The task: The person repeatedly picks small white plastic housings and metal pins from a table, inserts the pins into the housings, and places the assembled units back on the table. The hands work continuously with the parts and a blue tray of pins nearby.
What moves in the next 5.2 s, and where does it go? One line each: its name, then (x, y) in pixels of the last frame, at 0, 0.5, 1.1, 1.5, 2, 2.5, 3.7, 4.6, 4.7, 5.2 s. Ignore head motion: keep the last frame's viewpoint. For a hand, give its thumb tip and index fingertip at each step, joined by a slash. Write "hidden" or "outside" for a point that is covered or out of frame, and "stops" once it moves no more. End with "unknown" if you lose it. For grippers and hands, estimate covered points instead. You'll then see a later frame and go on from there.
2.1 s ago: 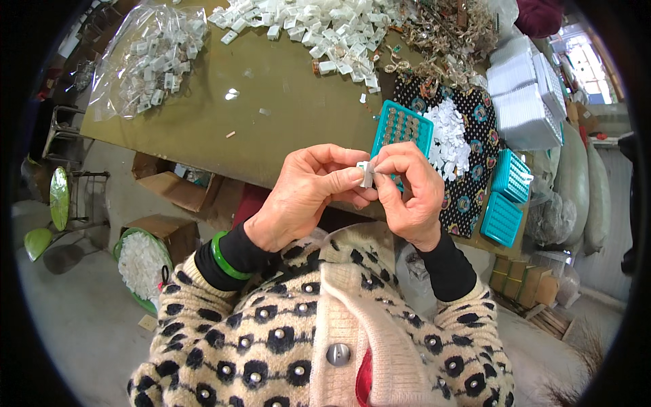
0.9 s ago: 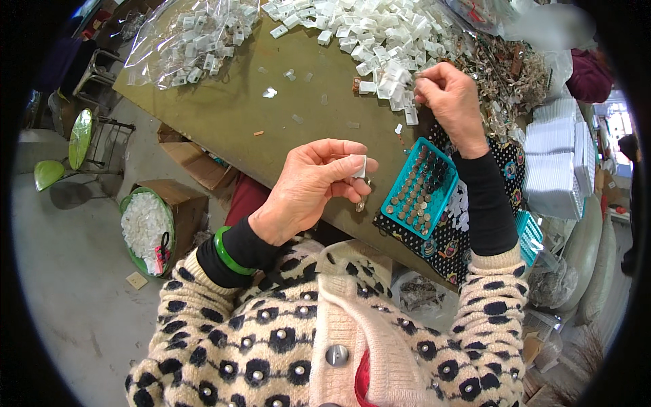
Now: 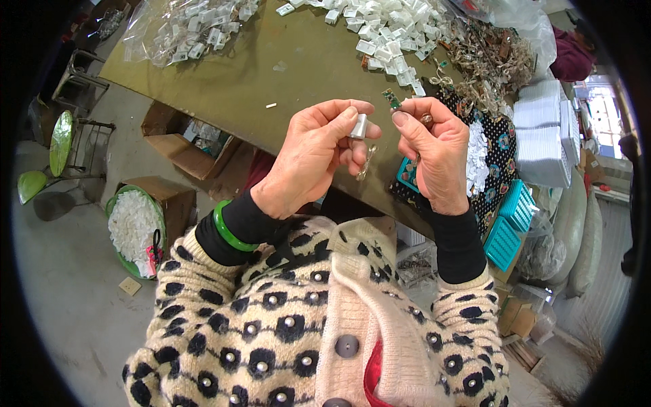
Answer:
white plastic housing with wire: (358, 126) (357, 157) (369, 166) (377, 172) hidden hidden hidden hidden hidden (352, 107)
coiled LED wire with circuit board: (395, 103) (388, 136) (412, 158) (405, 154) (425, 157) (409, 146) (404, 127) (406, 105) (408, 104) (397, 108)
white hinged plastic housing: hidden hidden hidden hidden hidden hidden (355, 70) (387, 85) (382, 81) (378, 97)
left hand: (354, 108)/(370, 106) (375, 126)/(378, 139) (386, 144)/(381, 154) (398, 143)/(394, 154) (349, 45)/(344, 39) (353, 49)/(355, 42) (360, 71)/(362, 67) (397, 101)/(398, 81) (385, 96)/(391, 80) (369, 114)/(376, 90)
right hand: (395, 115)/(396, 110) (389, 146)/(392, 145) (410, 170)/(417, 149) (406, 160)/(415, 149) (428, 165)/(430, 161) (413, 159)/(417, 153) (408, 138)/(417, 133) (414, 116)/(416, 109) (412, 118)/(416, 112) (402, 113)/(404, 112)

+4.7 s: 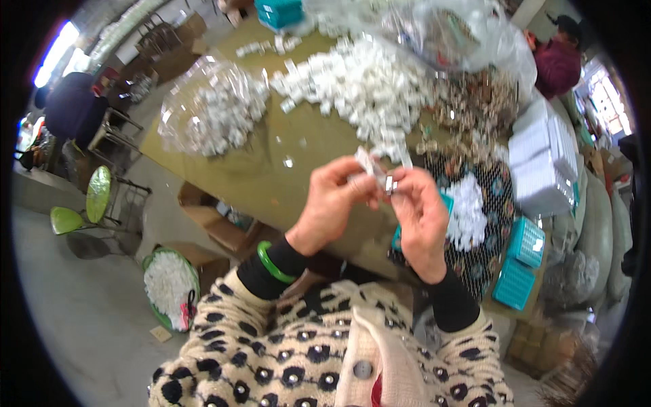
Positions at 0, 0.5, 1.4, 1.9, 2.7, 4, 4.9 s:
white plastic housing with wire: hidden (348, 192) (342, 196) (349, 204) hidden (365, 234) (376, 234)
coiled LED wire with circuit board: (390, 184) (381, 189) (375, 196) (379, 205) (382, 215) (374, 265) (390, 268)
white hinged plastic housing: (369, 166) (367, 181) (368, 188) (376, 191) (372, 201) (382, 232) (399, 227)
left hand: (373, 179)/(378, 162) (361, 197)/(365, 175) (360, 205)/(364, 187) (373, 208)/(372, 194) (371, 211)/(370, 203) (376, 242)/(380, 233) (394, 239)/(400, 224)
right hand: (395, 194)/(397, 189) (385, 193)/(387, 191) (382, 200)/(382, 200) (387, 211)/(387, 207) (389, 220)/(394, 221) (440, 241)/(442, 240) (431, 254)/(436, 253)

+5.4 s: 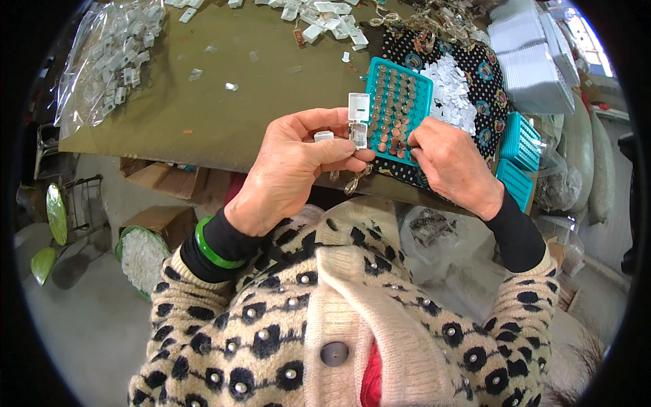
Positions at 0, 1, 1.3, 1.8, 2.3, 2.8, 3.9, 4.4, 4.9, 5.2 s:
white plastic housing with wire: (323, 136) (324, 134) (323, 136) (317, 146) (320, 156) (324, 167) (331, 169) (324, 160) (317, 150) (320, 146)
coiled LED wire with circuit board: (355, 181) (358, 176) (354, 179) (345, 189) (336, 189) (357, 187) (366, 187) (357, 197) (349, 191) (348, 187)
white hinged plastic housing: (358, 120) (358, 118) (359, 120) (355, 125) (335, 135) (358, 126) (363, 130) (363, 133) (362, 134) (370, 131)
small stack of button batteries: hidden (409, 131) (401, 133) (354, 138) (356, 138) (358, 137) (363, 141) (361, 144) (363, 140) (364, 138)
silver button battery: hidden hidden hidden hidden hidden hidden (409, 167) (386, 145) (359, 151) (361, 148)
left hand: (352, 140)/(361, 116) (352, 136)/(358, 114) (355, 140)/(359, 114) (350, 152)/(350, 125) (337, 141)/(336, 135) (343, 139)/(359, 120) (349, 140)/(361, 122) (346, 148)/(359, 127) (344, 150)/(353, 131) (350, 153)/(354, 133)
right hand: (420, 149)/(422, 148) (424, 141)/(416, 133) (411, 138)/(411, 131) (362, 145)/(362, 135) (412, 138)/(409, 126) (416, 166)/(415, 154) (405, 170)/(416, 174) (387, 151)/(399, 145) (368, 153)/(372, 145) (368, 147)/(374, 126)

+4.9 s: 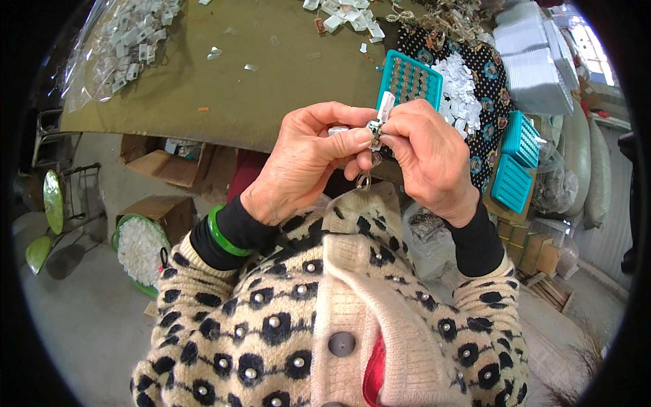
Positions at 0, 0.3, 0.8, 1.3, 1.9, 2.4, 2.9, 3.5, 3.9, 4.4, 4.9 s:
white plastic housing with wire: (338, 130) (342, 126) (348, 117) (353, 108) hidden hidden hidden hidden hidden hidden hidden
coiled LED wire with circuit board: (367, 171) (367, 166) (375, 167) (392, 158) (357, 156) (356, 163) (366, 168) (391, 159) (378, 168) (373, 152) hidden
white hinged plastic housing: (381, 117) (390, 114) (390, 108) (390, 106) (378, 119) (353, 116) (364, 128) (383, 131) (381, 128) (373, 128) (369, 130)
small white insulating tab: hidden hidden hidden hidden hidden hidden (447, 125) (402, 129) (393, 127) (383, 126) (378, 126)
left hand: (364, 131)/(372, 115) (371, 133)/(375, 116) (375, 111)/(378, 103) (377, 106)/(374, 92) (359, 100)/(364, 122) (351, 113)/(349, 112) (357, 124)/(360, 112) (373, 124)/(381, 111) (367, 121)/(377, 110) (360, 122)/(369, 110) (357, 122)/(366, 114)
right hand: (386, 136)/(392, 127) (390, 128)/(393, 110) (404, 100)/(402, 83) (392, 113)/(398, 90) (364, 122)/(380, 100) (366, 153)/(373, 114) (447, 133)/(451, 129) (412, 131)/(416, 129) (400, 128)/(403, 126) (385, 127)/(390, 124) (387, 127)/(390, 125)

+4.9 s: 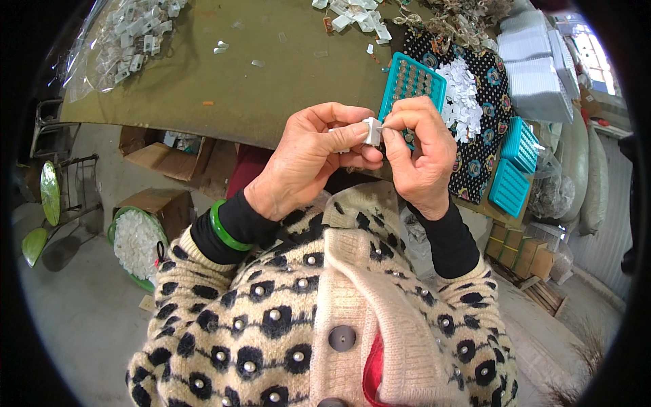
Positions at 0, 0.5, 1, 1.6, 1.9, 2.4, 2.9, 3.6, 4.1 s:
white hinged plastic housing: (372, 131) (343, 110) hidden hidden hidden hidden hidden hidden hidden
coiled LED wire with orange-taped board: (328, 23) (328, 23) (328, 23) (328, 23) (328, 23) (321, 44) (298, 25) (314, 47) (339, 76)
small bunch of white housings: hidden (364, 13) (364, 13) (373, 13) (358, 31) stops
left hand: (361, 123)/(369, 115) (352, 111)/(338, 99) outside (349, 16)/(345, 6) (315, 35)/(312, 26) (313, 52)/(318, 43) (308, 46)/(305, 29) (302, 57)/(309, 57) (306, 65)/(318, 84)
right hand: (390, 129)/(393, 127) (394, 141)/(399, 137) (419, 135)/(426, 132) (407, 113)/(411, 108) (399, 78)/(403, 76) (352, 39)/(347, 29) (319, 40)/(316, 29) (335, 65)/(329, 51) (358, 79)/(348, 78)

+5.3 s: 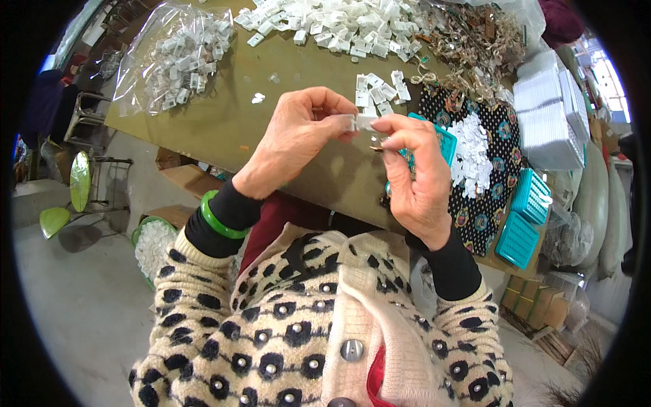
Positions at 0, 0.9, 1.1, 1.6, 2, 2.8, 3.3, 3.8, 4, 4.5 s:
coiled LED wire with orange-taped board: (378, 147) (371, 146) (366, 146) (357, 158) (357, 150) (351, 142) (334, 144) (314, 181) (297, 142) (301, 145)
white hinged plastic housing: (361, 122) (358, 131) (357, 132) (349, 127) (354, 133) (340, 122) (327, 126) (301, 124) (301, 133) (304, 144)
left hand: (348, 114)/(351, 110) (343, 152)/(349, 127) (344, 157)/(346, 129) (342, 153)/(339, 133) (348, 148)/(339, 135) (332, 137)/(328, 110) (316, 140)/(314, 118) (289, 138)/(295, 119) (290, 141)/(293, 132) (295, 150)/(297, 139)
right hand: (387, 147)/(389, 142) (380, 151)/(378, 145) (376, 149)/(375, 143) (361, 161)/(361, 150) (368, 152)/(367, 148) (359, 155)/(363, 155) (343, 149)/(346, 151) (355, 125)/(354, 121) (371, 71)/(371, 70) (361, 59)/(365, 58)

